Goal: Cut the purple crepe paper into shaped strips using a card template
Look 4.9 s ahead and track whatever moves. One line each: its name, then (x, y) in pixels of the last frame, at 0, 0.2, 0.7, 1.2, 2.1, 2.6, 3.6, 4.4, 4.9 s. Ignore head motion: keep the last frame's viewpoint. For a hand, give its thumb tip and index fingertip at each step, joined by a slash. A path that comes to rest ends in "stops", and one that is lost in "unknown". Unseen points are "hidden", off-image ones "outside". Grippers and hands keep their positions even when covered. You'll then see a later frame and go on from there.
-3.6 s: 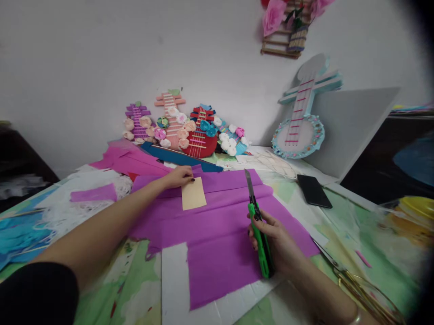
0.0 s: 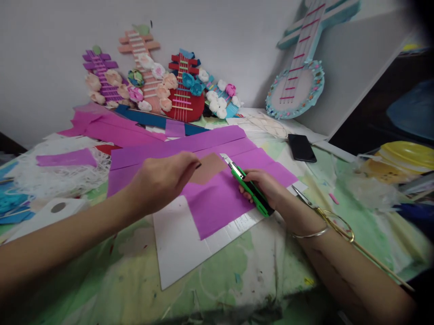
beige card template: (206, 168) (228, 221) (207, 194) (212, 203) (210, 208) stops
green utility knife: (250, 188) (250, 187) (250, 187) (248, 188) (247, 189) (249, 188) (240, 190) stops
left hand: (197, 169)/(198, 168) (226, 255)/(238, 262) (192, 177)/(194, 177) (199, 182)/(196, 186) (199, 187)/(196, 188) (202, 187)/(196, 187) (199, 188)/(199, 189) (201, 187)/(196, 188) (205, 225)/(209, 202)
right hand: (243, 182)/(241, 181) (244, 181)/(241, 181) (244, 182)/(239, 178) (241, 183)/(239, 181) (234, 189)/(232, 180) (231, 195)/(230, 182) (223, 205)/(229, 189) (223, 206)/(228, 189) (224, 205)/(231, 193)

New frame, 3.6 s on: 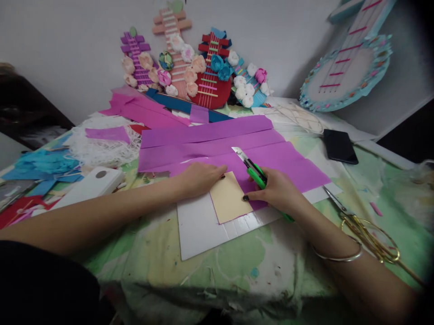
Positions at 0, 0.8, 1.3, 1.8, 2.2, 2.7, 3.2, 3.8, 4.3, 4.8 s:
green utility knife: (263, 183) (262, 184) (262, 184) (268, 186) (271, 186) (276, 189) (276, 190) (272, 195) (325, 154) (284, 150)
left hand: (220, 175)/(219, 176) (221, 175)/(217, 175) (224, 212)/(229, 190) (234, 233)/(233, 195) (232, 216)/(231, 199) (232, 217)/(232, 199) (229, 216)/(241, 198) (228, 216)/(242, 197) stops
right hand: (243, 195)/(250, 180) (243, 196)/(250, 181) (244, 196)/(253, 185) (247, 179)/(251, 182) (262, 180)/(255, 179) (268, 185)/(254, 177) (269, 184)/(252, 167) (268, 193)/(254, 168) (291, 154)/(277, 146) (257, 147)/(252, 145)

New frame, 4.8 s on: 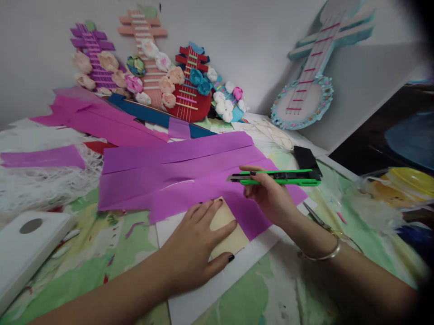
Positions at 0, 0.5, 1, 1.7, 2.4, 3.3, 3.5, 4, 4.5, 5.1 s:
green utility knife: (277, 178) (274, 195) (273, 209) (271, 211) (273, 215) (272, 215) (271, 216) (274, 216) stops
right hand: (250, 174)/(243, 170) (234, 192)/(236, 183) (237, 200)/(232, 192) (234, 201)/(229, 194) (234, 203)/(230, 195) (233, 202)/(230, 198) (232, 203)/(229, 198) (234, 203)/(232, 199) (235, 204)/(233, 200) (236, 205)/(234, 202)

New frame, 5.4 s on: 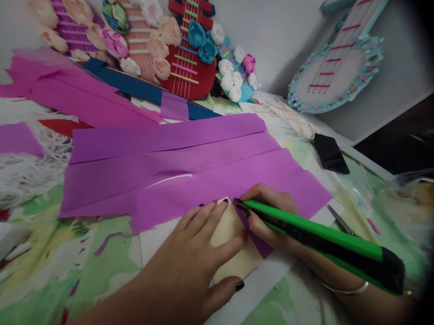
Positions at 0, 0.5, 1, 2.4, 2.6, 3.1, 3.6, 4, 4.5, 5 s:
green utility knife: (313, 239) (315, 241) (318, 245) (312, 273) (313, 273) (315, 269) stops
left hand: (228, 274)/(246, 236) (227, 273)/(246, 234) (229, 273)/(247, 232) (231, 272)/(242, 220) (231, 273)/(243, 222) stops
right hand: (247, 212)/(245, 207) (248, 214)/(246, 208) (254, 216)/(245, 209) (252, 225)/(248, 217) (252, 224)/(249, 215) (251, 223)/(248, 213) (249, 222)/(249, 210) stops

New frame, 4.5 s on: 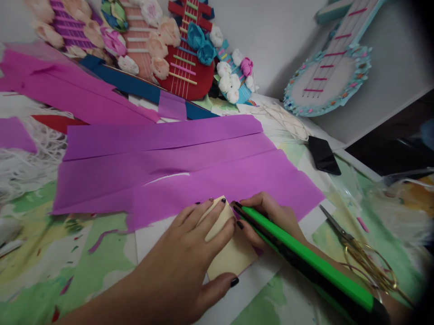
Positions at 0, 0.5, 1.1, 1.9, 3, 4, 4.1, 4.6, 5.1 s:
green utility knife: (306, 261) (304, 263) (305, 265) (312, 267) (313, 269) (317, 271) (318, 270) (320, 273) (320, 275)
right hand: (243, 220)/(244, 207) (243, 222)/(242, 210) (245, 222)/(242, 211) (247, 221)/(245, 211) (248, 222)/(247, 215) (251, 225)/(249, 216) (251, 226)/(249, 218) (250, 228)/(249, 220) (253, 229)/(249, 221)

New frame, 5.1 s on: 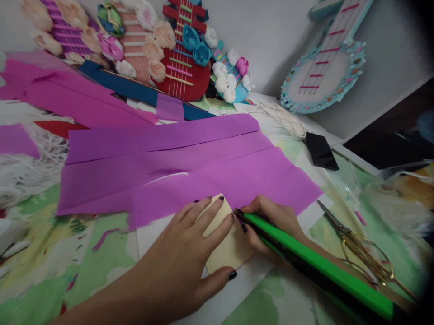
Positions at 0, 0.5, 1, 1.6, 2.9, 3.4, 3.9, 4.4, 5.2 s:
green utility knife: (315, 265) (320, 265) (324, 267) (326, 269) (332, 291) (337, 302) (340, 307) (342, 314) outside
right hand: (250, 225)/(246, 216) (253, 228)/(249, 219) (256, 228)/(251, 222) (257, 232)/(252, 226) (256, 241)/(258, 234) (261, 245)/(260, 239) (262, 248)/(261, 241) (262, 249)/(261, 242) (270, 263)/(269, 257)

